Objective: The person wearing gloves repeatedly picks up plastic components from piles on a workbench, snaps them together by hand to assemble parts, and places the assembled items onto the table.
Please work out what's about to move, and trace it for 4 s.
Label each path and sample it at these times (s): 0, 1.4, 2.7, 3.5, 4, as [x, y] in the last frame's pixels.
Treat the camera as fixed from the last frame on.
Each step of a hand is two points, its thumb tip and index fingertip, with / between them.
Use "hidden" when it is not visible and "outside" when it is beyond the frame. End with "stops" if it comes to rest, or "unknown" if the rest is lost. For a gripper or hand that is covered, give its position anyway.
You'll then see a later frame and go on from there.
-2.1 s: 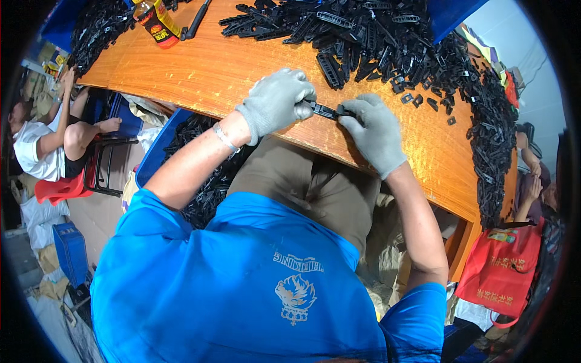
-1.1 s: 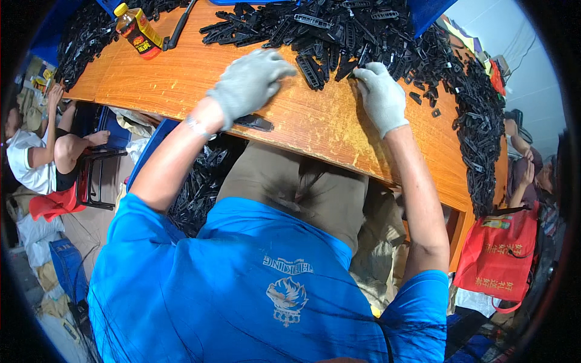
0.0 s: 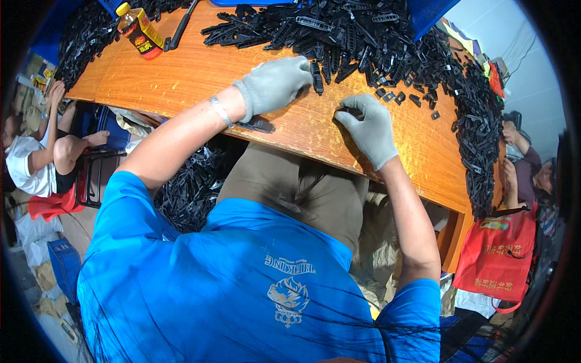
long black plastic part: [301, 90] [284, 95] [293, 127] stops
small black plastic clip: [343, 110] [292, 97] hidden hidden hidden
small black plastic clip: hidden hidden [354, 117] [319, 106] hidden
left hand: [297, 91]/[305, 87] [277, 102]/[279, 93] [303, 101]/[316, 94] [295, 107]/[293, 99] [285, 107]/[289, 98]
right hand: [339, 114]/[343, 104] [292, 105]/[296, 99] [347, 121]/[352, 114] [322, 114]/[325, 106] [300, 112]/[304, 105]

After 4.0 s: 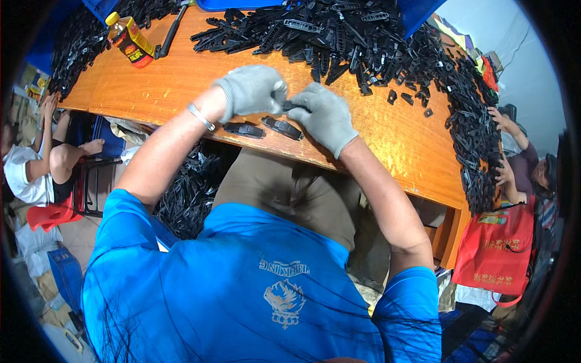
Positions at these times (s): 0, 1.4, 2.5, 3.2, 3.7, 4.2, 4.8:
long black plastic part: [288, 105] [279, 124] stops
long black plastic part: hidden [313, 105] [306, 125] stops
long black plastic part: hidden hidden [303, 66] [313, 106] [314, 101] [304, 101] [303, 103]
small black plastic clip: hidden hidden hidden [349, 111] [330, 102] [317, 101] [313, 96]
left hand: [274, 110]/[278, 101] [299, 107]/[298, 96] [293, 74]/[293, 63] [307, 101]/[310, 97] [296, 106]/[296, 97] stops
right hand: [289, 114]/[293, 107] [329, 110]/[330, 101] [382, 97]/[389, 91] [344, 118]/[346, 104] [331, 111]/[334, 105] [322, 107]/[322, 103] [316, 105]/[315, 96]

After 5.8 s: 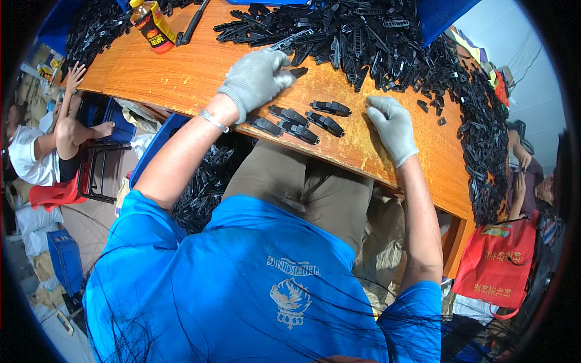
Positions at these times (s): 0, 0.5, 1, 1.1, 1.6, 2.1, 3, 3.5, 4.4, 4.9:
long black plastic part: [296, 73] [309, 80] [322, 88] [321, 90] [338, 93] [337, 94] [337, 95] [328, 105] hidden hidden
small black plastic clip: hidden hidden hidden hidden [377, 104] [363, 109] [342, 96] hidden hidden hidden
left hand: [289, 79]/[282, 66] [317, 77]/[314, 72] [320, 81]/[330, 78] [317, 81]/[328, 78] [330, 96]/[328, 85] [323, 97]/[322, 88] [326, 96]/[327, 88] [309, 146]/[321, 90] [331, 75]/[350, 51] [334, 87]/[344, 78]
right hand: [368, 110]/[369, 101] [417, 108]/[419, 100] [403, 112]/[405, 110] [388, 109]/[390, 109] [364, 108]/[371, 103] [362, 117]/[365, 112] [343, 103]/[344, 95] [326, 134]/[332, 95] [389, 106]/[388, 97] [379, 98]/[379, 91]

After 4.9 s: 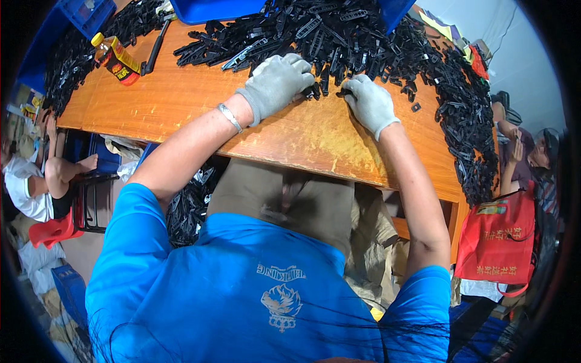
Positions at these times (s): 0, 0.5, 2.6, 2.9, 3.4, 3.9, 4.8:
long black plastic part: [310, 91] [299, 115] [279, 115] [280, 136] [289, 137] stops
long black plastic part: hidden hidden [271, 88] [271, 88] [285, 94] [284, 108] [294, 113]
small black plastic clip: [345, 92] [340, 109] [290, 113] hidden hidden hidden hidden
left hand: [299, 93]/[308, 82] [297, 120]/[296, 108] [282, 120]/[278, 114] [261, 93]/[257, 88] [280, 102]/[276, 98] [280, 100]/[291, 93] [289, 116]/[285, 109]
right hand: [348, 96]/[347, 89] [341, 113]/[340, 105] [289, 121]/[288, 111] [305, 136]/[306, 121] [369, 83]/[363, 77] [376, 91]/[372, 86] [313, 118]/[313, 107]

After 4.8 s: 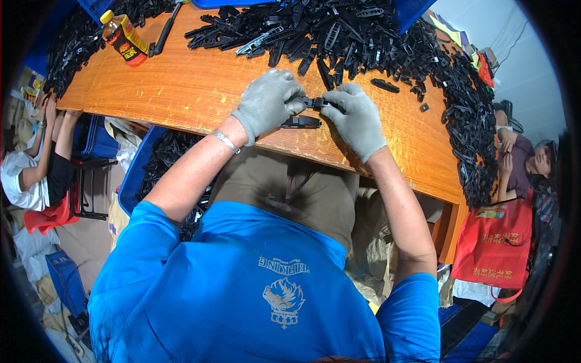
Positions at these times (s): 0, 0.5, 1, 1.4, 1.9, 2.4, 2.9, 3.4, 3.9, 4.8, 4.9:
long black plastic part: [310, 103] [315, 100] [324, 120] stops
long black plastic part: hidden hidden [332, 81] [332, 90] [331, 87] [332, 90] [322, 87] [318, 104] [323, 96] [330, 110] [330, 110]
long black plastic part: [385, 85] [385, 85] [383, 84] [370, 79] [373, 84] stops
small black plastic clip: hidden hidden hidden hidden hidden hidden [348, 111] [348, 110] [331, 98] hidden hidden
left hand: [301, 106]/[298, 98] [305, 103]/[301, 98] [315, 78]/[323, 71] [314, 94]/[315, 86] [313, 98]/[312, 95] [318, 98]/[319, 94] [314, 96]/[309, 82] [310, 90]/[316, 87] [310, 101]/[307, 93] [333, 81]/[341, 78] [333, 81]/[339, 78]
right hand: [326, 109]/[326, 99] [316, 107]/[316, 101] [382, 91]/[384, 86] [369, 87]/[373, 85] [373, 70]/[373, 63] [382, 81]/[389, 80] [348, 116]/[353, 110] [351, 117]/[354, 111] [334, 105]/[336, 97] [377, 81]/[375, 76] [369, 76]/[366, 71]

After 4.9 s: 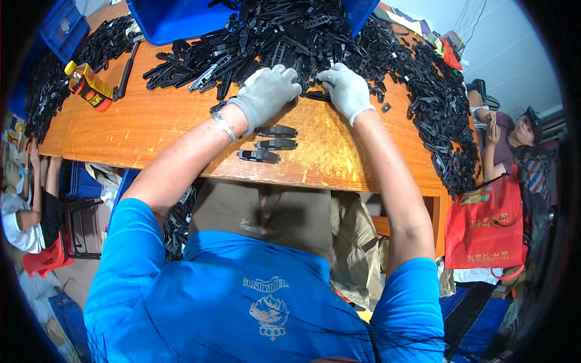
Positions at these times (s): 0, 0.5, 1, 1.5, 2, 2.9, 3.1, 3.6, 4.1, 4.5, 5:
long black plastic part: [291, 101] [292, 108] [289, 112] [286, 118] [282, 116] [297, 131] stops
long black plastic part: [317, 95] [317, 95] [317, 95] [317, 95] [317, 95] [333, 97] [331, 102] [312, 110] [307, 111] [303, 111] [302, 123]
small black plastic clip: hidden hidden hidden [321, 124] [303, 113] hidden hidden hidden hidden hidden hidden
small black plastic clip: hidden hidden hidden hidden hidden [386, 105] [382, 104] [335, 114] [324, 110] [308, 111] hidden
left hand: [286, 97]/[292, 93] [286, 112]/[295, 104] [280, 108]/[280, 101] [280, 119]/[279, 112] [281, 116]/[281, 109] [327, 101]/[322, 95] [323, 103]/[317, 97] [298, 111]/[298, 105] [292, 113]/[287, 106] [295, 114]/[292, 108] [297, 96]/[297, 82]
right hand: [324, 84]/[319, 80] [322, 78]/[315, 75] [320, 80]/[318, 77] [323, 127]/[323, 121] [307, 121]/[306, 112] [390, 106]/[387, 98] [392, 106]/[384, 101] [331, 123]/[331, 108] [324, 120]/[326, 114] [312, 117]/[311, 111] [345, 103]/[346, 97]

